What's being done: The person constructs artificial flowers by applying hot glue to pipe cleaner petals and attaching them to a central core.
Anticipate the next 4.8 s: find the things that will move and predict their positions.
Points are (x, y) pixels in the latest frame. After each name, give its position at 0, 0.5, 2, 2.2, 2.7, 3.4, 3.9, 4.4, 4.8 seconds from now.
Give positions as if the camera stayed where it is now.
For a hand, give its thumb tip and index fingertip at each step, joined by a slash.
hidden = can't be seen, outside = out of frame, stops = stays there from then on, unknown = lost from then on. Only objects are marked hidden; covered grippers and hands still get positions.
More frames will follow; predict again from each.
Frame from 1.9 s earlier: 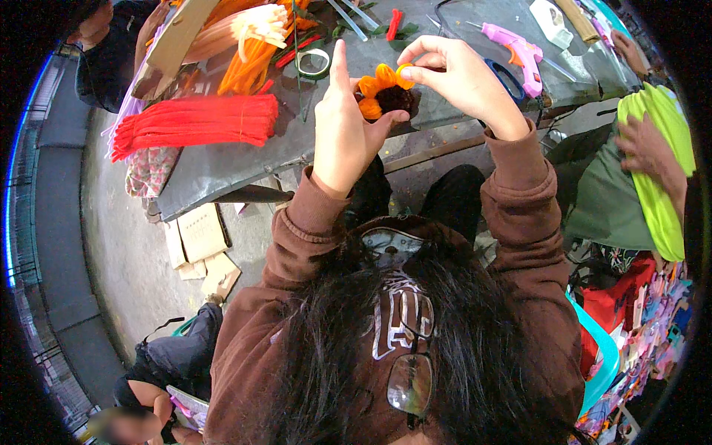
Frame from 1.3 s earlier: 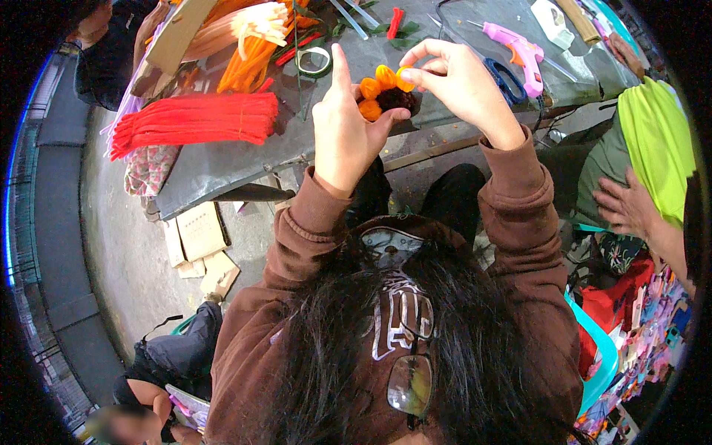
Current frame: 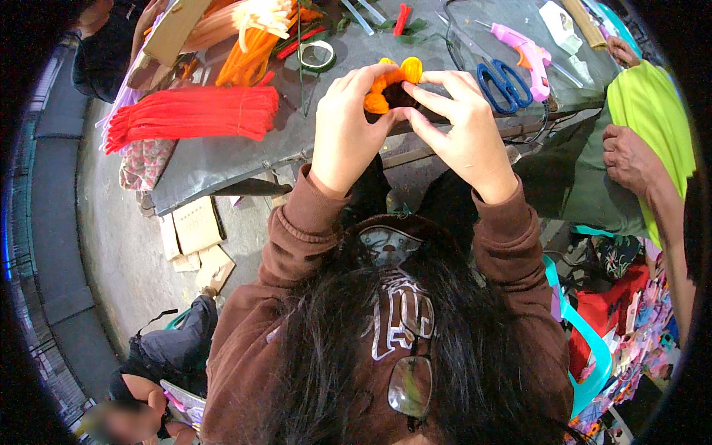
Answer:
pipe cleaner sunflower with brown core: (394, 91) (398, 90) (400, 88) (397, 85) (387, 79) (395, 84) (394, 71) (374, 73) (377, 72)
left hand: (399, 106)/(392, 68) (409, 110)/(391, 58) (395, 109)/(321, 27) (391, 103)/(310, 27) (377, 99)/(310, 24) (398, 104)/(331, 23) (400, 93)/(315, 24) (386, 93)/(312, 23) (388, 88)/(340, 39)
right hand: (412, 113)/(410, 87) (426, 91)/(424, 48) (441, 83)/(438, 44) (438, 84)/(434, 48) (413, 54)/(403, 18) (446, 66)/(435, 29) (482, 72)/(473, 38) (480, 4)/outside outside

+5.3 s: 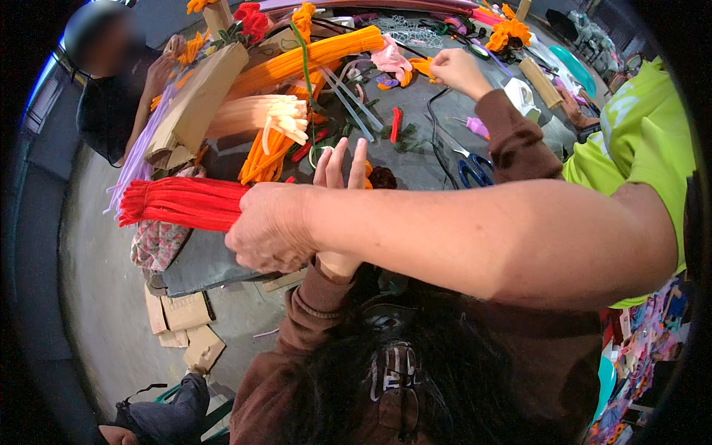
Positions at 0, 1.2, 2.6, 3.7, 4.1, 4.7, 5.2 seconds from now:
orange pipe cleaner petal: (429, 69) hidden (289, 273) (262, 301) (263, 308) (275, 286) (312, 263)
left hand: (378, 187)/(359, 141) (392, 215)/(388, 187) (284, 292)/(287, 288) (266, 313)/(269, 312) (266, 317)/(269, 314) (256, 303)/(275, 294) (306, 273)/(308, 282)
right hand: (428, 69)/(430, 67) (425, 209)/(423, 200) (263, 290)/(289, 286) (247, 304)/(272, 294) (254, 315)/(278, 310) (263, 281)/(283, 281) (298, 262)/(318, 266)

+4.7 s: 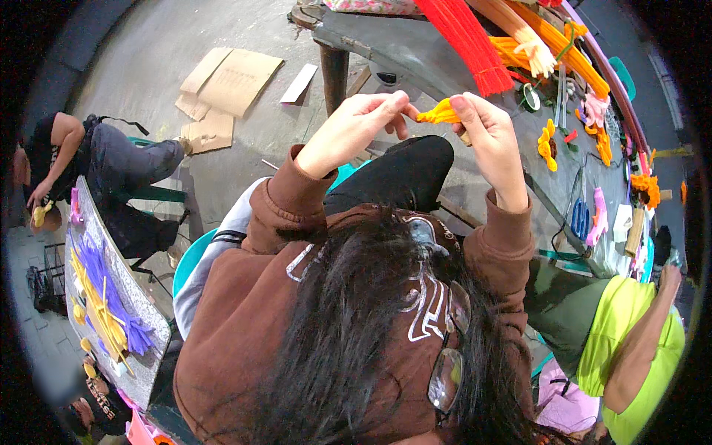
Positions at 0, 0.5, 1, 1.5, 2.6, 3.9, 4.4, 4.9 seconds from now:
orange pipe cleaner petal: (441, 112) (484, 132) (538, 170) (556, 137) (564, 128) stops
pink hot glue gun: (600, 216) (600, 216) (600, 216) (594, 213) (604, 186) (601, 184) (601, 187) (600, 190)
left hand: (409, 105)/(415, 120) (470, 132)/(454, 141) (526, 177)/(533, 164) (562, 147)/(558, 153) (567, 120)/(557, 119) stops
right hand: (453, 97)/(446, 117) (492, 118)/(482, 138) (580, 178)/(567, 178) (586, 205)/(602, 238) (590, 191)/(612, 197) (589, 196)/(617, 196) (590, 200)/(617, 199) (590, 204)/(618, 204)

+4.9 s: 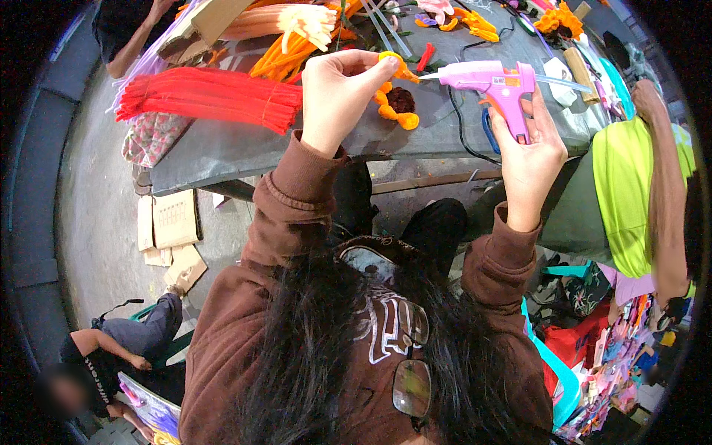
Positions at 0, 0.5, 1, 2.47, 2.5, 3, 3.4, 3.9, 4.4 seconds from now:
pipe cleaner sunflower with brown core: (397, 103) (397, 103) (397, 103) (399, 111) (401, 114) (403, 114) (411, 113) stops
orange pipe cleaner petal: (396, 67) (401, 70) (420, 83) (441, 89) (441, 90) (429, 89) (429, 90) (425, 95) (426, 99)
pink hot glue gun: (495, 85) (513, 107) (527, 100) (531, 108) stops
left hand: (395, 61)/(389, 63) (396, 65)/(391, 69) (415, 80)/(412, 82) (396, 93)/(390, 79) (396, 94)/(391, 81) (397, 91)/(391, 84) (404, 90)/(397, 82) (409, 98)/(396, 81) (412, 108)/(396, 90)
right hand: (497, 108)/(530, 79) (520, 118)/(526, 109) (514, 105)/(540, 114) (450, 83)/(443, 75) (449, 82)/(442, 74) (438, 80)/(433, 77) (436, 82)/(431, 78) (430, 88)/(426, 84) (431, 90)/(427, 87)

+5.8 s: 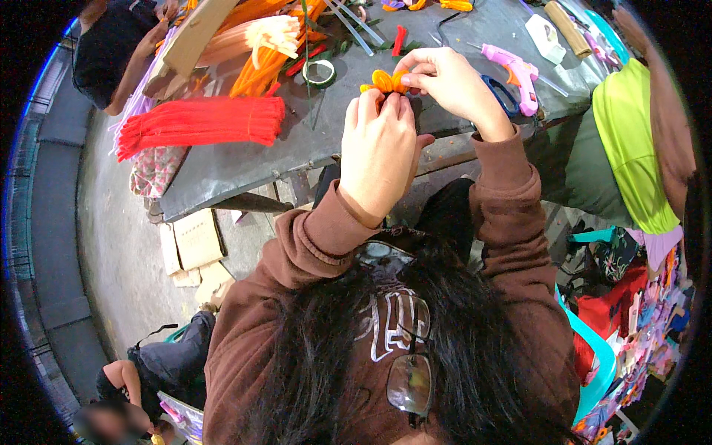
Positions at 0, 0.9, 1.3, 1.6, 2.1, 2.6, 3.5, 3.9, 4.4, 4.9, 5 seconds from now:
pipe cleaner sunflower with brown core: (387, 91) (385, 95) (389, 97) (387, 100) (387, 103) (381, 107) (385, 109) (384, 110) (377, 97) (370, 94) (370, 93)
orange pipe cleaner petal: (400, 81) (396, 85) (395, 70) (379, 71) (383, 77) (364, 87) (369, 93) (369, 96) (362, 78) stops
left hand: (423, 138)/(405, 100) (416, 136)/(398, 104) (345, 72)/(345, 62) (377, 76)/(369, 62) (379, 75)/(371, 75) (363, 73)/(356, 80) (366, 77)/(363, 83) (371, 83)/(366, 82) (364, 66)/(358, 68) (342, 54)/(365, 69) (345, 59)/(365, 71)
right hand: (406, 77)/(399, 72) (403, 80)/(395, 74) (398, 67)/(388, 62) (388, 66)/(380, 57) (394, 101)/(404, 95) (386, 97)/(393, 90) (387, 102)/(395, 94) (389, 104)/(398, 95) (387, 88)/(393, 83) (381, 87)/(386, 77) (381, 90)/(386, 79)

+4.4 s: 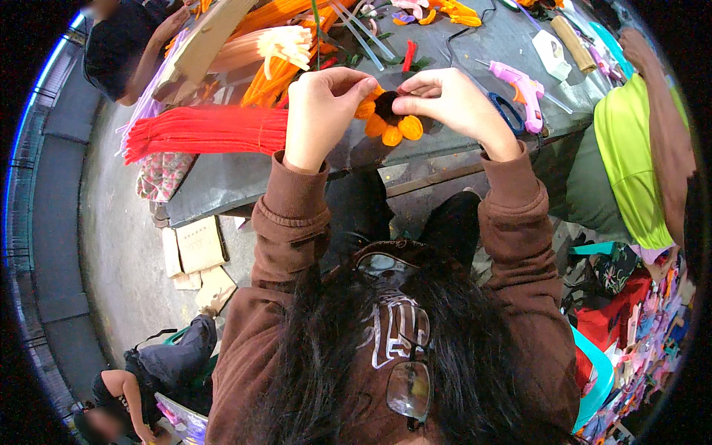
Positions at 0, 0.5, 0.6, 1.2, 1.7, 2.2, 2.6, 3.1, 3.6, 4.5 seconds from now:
pipe cleaner sunflower with brown core: (387, 112) (381, 110) (381, 109) (380, 115) (381, 101) (390, 92) (383, 113) (377, 112) stops
orange pipe cleaner petal: (373, 93) (369, 97) (372, 97) (374, 108) (374, 86) (371, 69) (361, 100) (353, 99) (351, 103) (347, 101)
left hand: (375, 81)/(369, 82) (355, 69)/(376, 84) (357, 74)/(376, 87) (363, 101)/(371, 101) (328, 88)/(357, 70) (330, 64)/(358, 66) (354, 93)/(357, 87) (342, 103)/(360, 85) (342, 100)/(336, 98) (312, 107)/(311, 82)
right hand: (396, 104)/(402, 98) (391, 103)/(396, 92) (391, 106)/(397, 95) (390, 115)/(402, 108) (394, 92)/(406, 86) (392, 81)/(398, 84) (384, 92)/(395, 93) (416, 124)/(409, 104) (411, 93)/(409, 90) (472, 23)/(473, 17)

